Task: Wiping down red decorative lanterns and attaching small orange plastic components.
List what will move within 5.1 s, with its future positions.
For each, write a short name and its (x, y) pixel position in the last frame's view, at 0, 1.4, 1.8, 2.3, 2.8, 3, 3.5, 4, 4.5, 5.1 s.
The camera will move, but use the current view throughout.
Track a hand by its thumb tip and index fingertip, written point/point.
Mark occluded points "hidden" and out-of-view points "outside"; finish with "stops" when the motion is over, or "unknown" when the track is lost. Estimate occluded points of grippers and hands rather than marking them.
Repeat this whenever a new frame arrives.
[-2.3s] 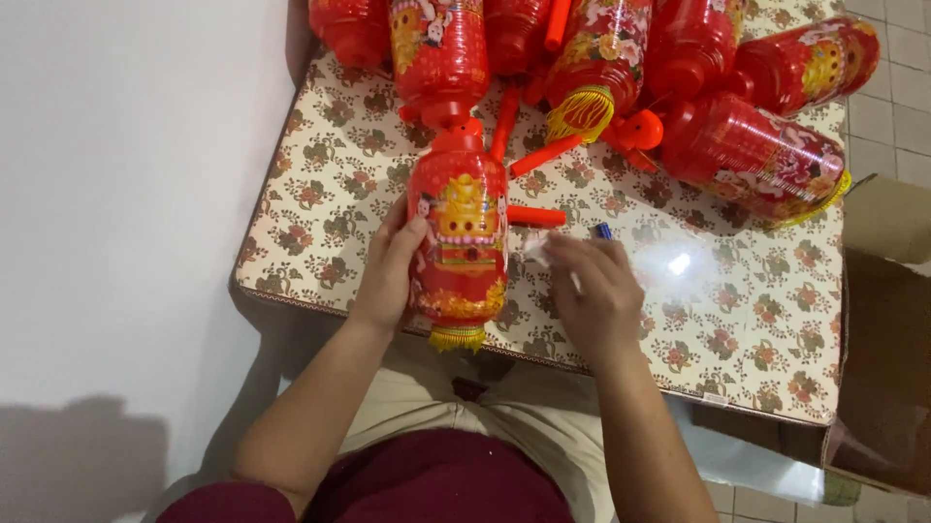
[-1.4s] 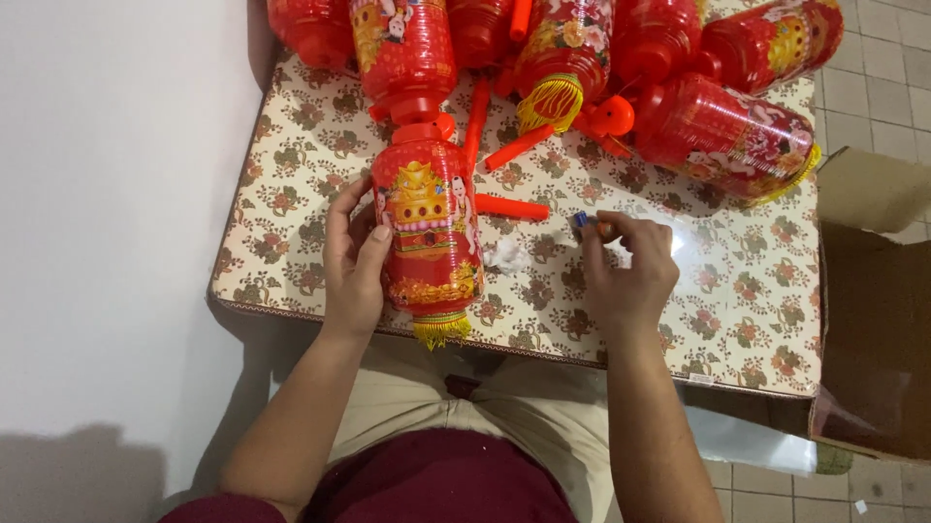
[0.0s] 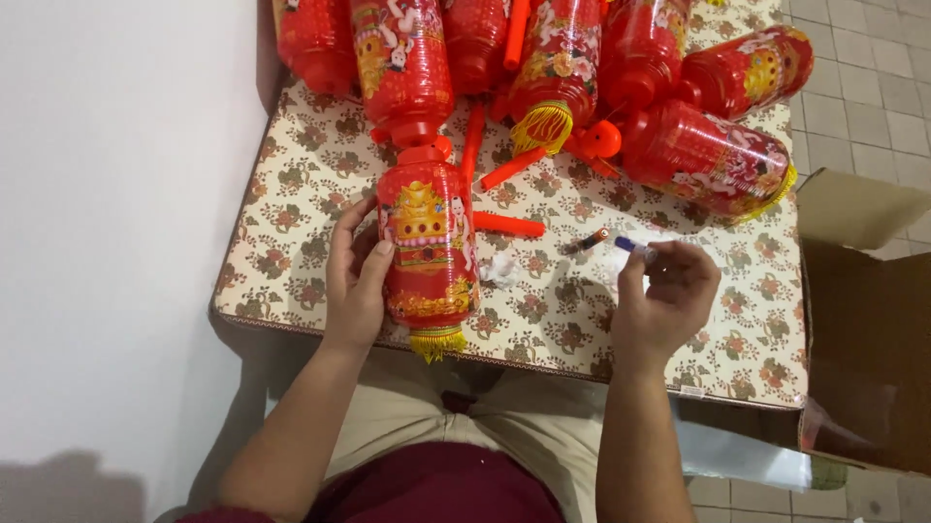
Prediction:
red decorative lantern with yellow tassel: (426, 244) (427, 240) (442, 273) (458, 292) (446, 283) (451, 299) (397, 292) (367, 260) (351, 275) (351, 275)
orange plastic lantern handle: (506, 225) (506, 225) (506, 225) (506, 225) (506, 225) (506, 225) (527, 271) (555, 284) (563, 293) (546, 295)
small white wipe: (499, 269) (483, 271) (494, 225) (494, 252) (456, 338) (492, 273) (526, 258) (526, 292) (533, 302) (528, 295)
blue battery: (633, 247) (613, 244) stops
left hand: (394, 247)/(380, 205) (461, 290)/(378, 192) (455, 368)/(391, 227) (464, 394)/(422, 249) (440, 388)/(384, 243) (441, 401)/(405, 255) (352, 384)/(381, 251) (320, 334)/(359, 207) (487, 325)/(514, 292) (492, 316)/(506, 293)
right hand: (640, 252)/(679, 246) (483, 280)/(487, 261) (510, 233)/(506, 220) (518, 264)/(499, 261) (471, 345)/(457, 343) (514, 275)/(498, 274) (533, 268)/(531, 237) (534, 301)/(530, 271) (536, 307)/(534, 269) (530, 307)/(524, 273)

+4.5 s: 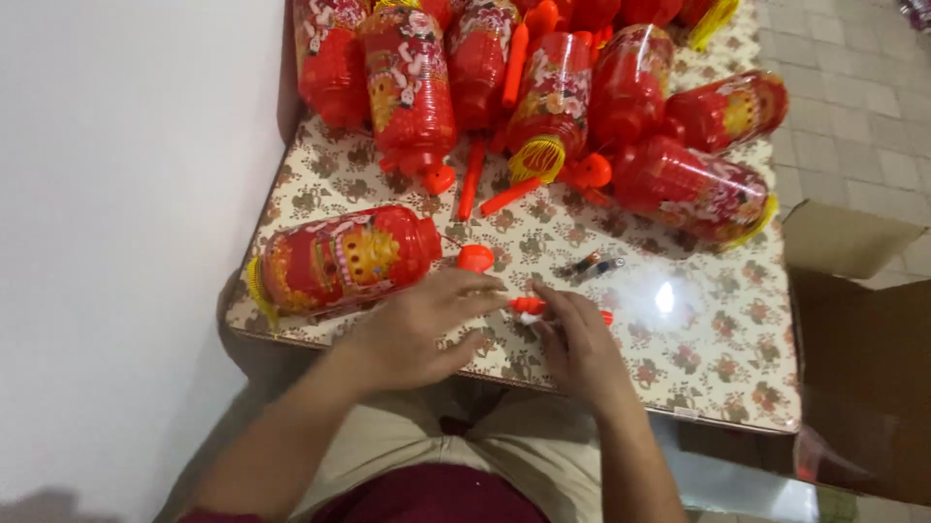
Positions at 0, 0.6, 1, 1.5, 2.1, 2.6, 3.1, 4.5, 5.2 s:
orange plastic lantern handle: (559, 311) (546, 317) (530, 316) (516, 313) (519, 297) (530, 294) (520, 290) (492, 285) (492, 288)
small white wipe: (529, 317) (524, 309) (527, 306) (530, 302) (534, 299) (544, 295) (533, 292) (516, 305) (509, 286)
left hand: (485, 335)/(510, 303) (491, 331)/(505, 310) (498, 324)/(509, 306) (506, 325)/(513, 307) (503, 307)/(507, 289) (499, 308)/(495, 304) (499, 300)/(494, 299) (474, 277)/(485, 260) (496, 302)/(493, 277)
right hand: (533, 323)/(530, 285) (527, 321)/(521, 289) (528, 320)/(521, 306) (526, 314)/(522, 308) (537, 312)/(534, 289) (551, 301)/(547, 292) (533, 300)/(531, 281) (512, 311)/(508, 286) (514, 293)/(514, 285)

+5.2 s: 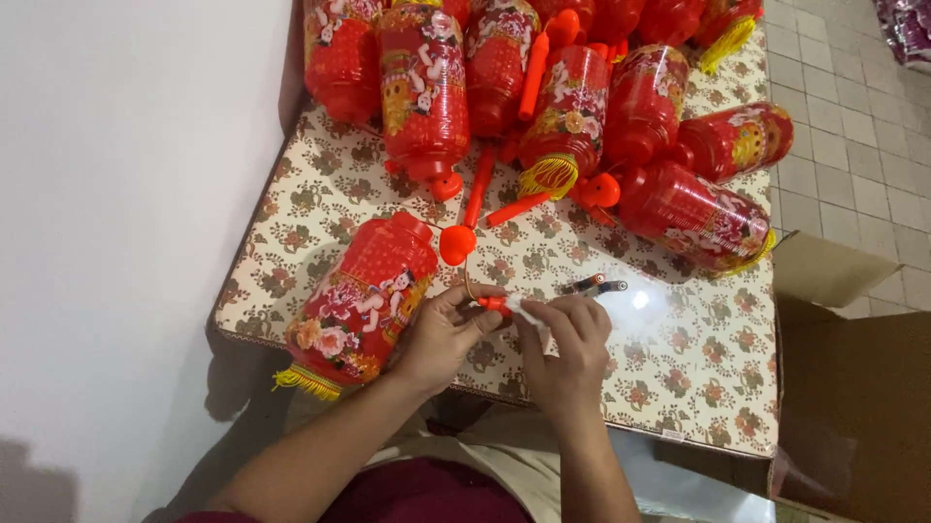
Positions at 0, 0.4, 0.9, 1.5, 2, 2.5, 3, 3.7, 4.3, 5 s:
orange plastic lantern handle: (500, 307) (527, 303) (516, 303) (535, 302) (534, 302) (529, 304) (525, 305) (501, 293) (519, 311) (519, 300)
small white wipe: (516, 304) (576, 303) (522, 306) (539, 310) (572, 322) (549, 314) (549, 309) hidden hidden (588, 335)
left hand: (503, 320)/(500, 294) (499, 312)/(497, 288) (506, 311)/(506, 290) (505, 308)/(502, 288) (493, 302)/(489, 294) (494, 304)/(492, 288) (501, 299)/(498, 281) (502, 298)/(501, 276) (487, 300)/(494, 286) (472, 287)/(476, 270)
right hand: (520, 311)/(522, 304) (576, 313)/(583, 308) (519, 313)/(525, 295) (539, 318)/(537, 305) (576, 322)/(578, 309) (555, 317)/(555, 302) (560, 315)/(546, 295) (504, 317)/(509, 282) (534, 329)/(543, 309) (588, 341)/(590, 321)

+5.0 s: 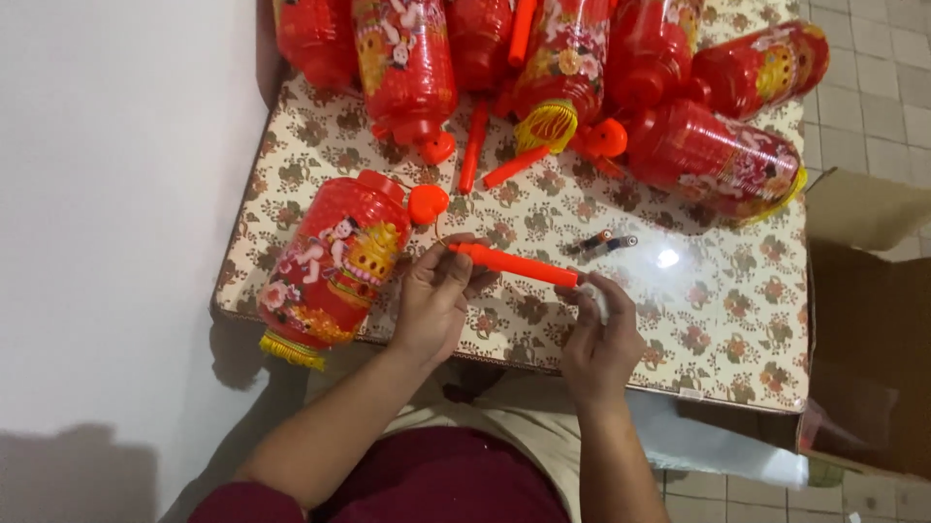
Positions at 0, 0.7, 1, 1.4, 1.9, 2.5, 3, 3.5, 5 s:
orange plastic lantern handle: (516, 266) (522, 268) (520, 277) (497, 266) (509, 288) (525, 280) (525, 281) (524, 278) (517, 282)
small white wipe: (592, 298) (576, 289) (569, 286) (510, 260) (521, 268) (485, 256) (489, 267) (493, 274) (482, 271)
left hand: (466, 255)/(471, 237) (484, 266)/(484, 243) (492, 271)/(492, 246) (503, 272)/(501, 247) (498, 294)/(503, 276) (491, 277)/(492, 248) (496, 285)/(494, 266) (490, 273)/(496, 267) (486, 275)/(491, 290)
right hand: (592, 305)/(594, 283) (578, 288)/(572, 264) (563, 271)/(564, 251) (512, 279)/(512, 246) (536, 285)/(541, 278) (532, 294)/(531, 271) (533, 293)/(529, 271) (529, 290)/(529, 268) (527, 301)/(527, 279)

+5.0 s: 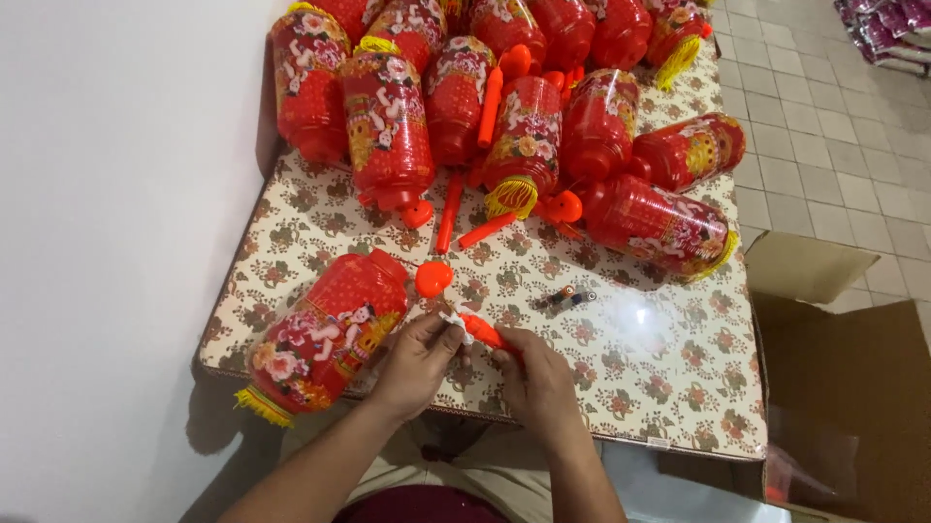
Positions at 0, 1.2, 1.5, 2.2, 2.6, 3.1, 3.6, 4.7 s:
left hand: (462, 329)/(466, 344) (468, 330)/(476, 346) (469, 337)/(482, 343) (471, 325)/(477, 337) (470, 337)/(476, 336) (476, 336)/(480, 331) (475, 338)/(475, 332) (479, 346)/(470, 327)
right hand: (500, 353)/(500, 333) (494, 351)/(500, 327) (510, 344)/(496, 341) (503, 342)/(498, 321) (517, 337)/(494, 332) (504, 342)/(503, 331) stops

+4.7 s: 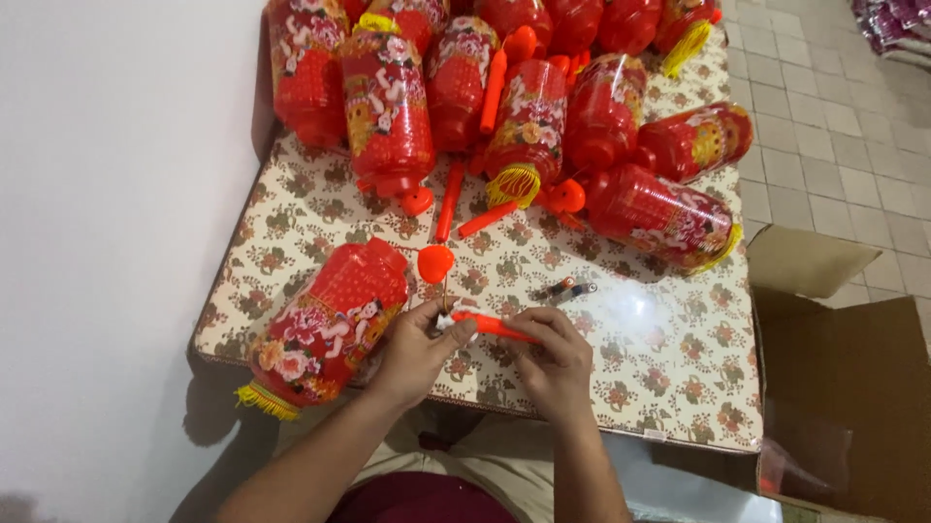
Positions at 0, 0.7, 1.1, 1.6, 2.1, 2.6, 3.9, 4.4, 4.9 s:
left hand: (477, 334)/(469, 315) (472, 323)/(447, 295) (467, 320)/(450, 295) (466, 317)/(452, 295) (465, 313)/(448, 292) (465, 320)/(455, 295) (468, 322)/(461, 304) (474, 324)/(457, 298) (473, 324)/(467, 307)

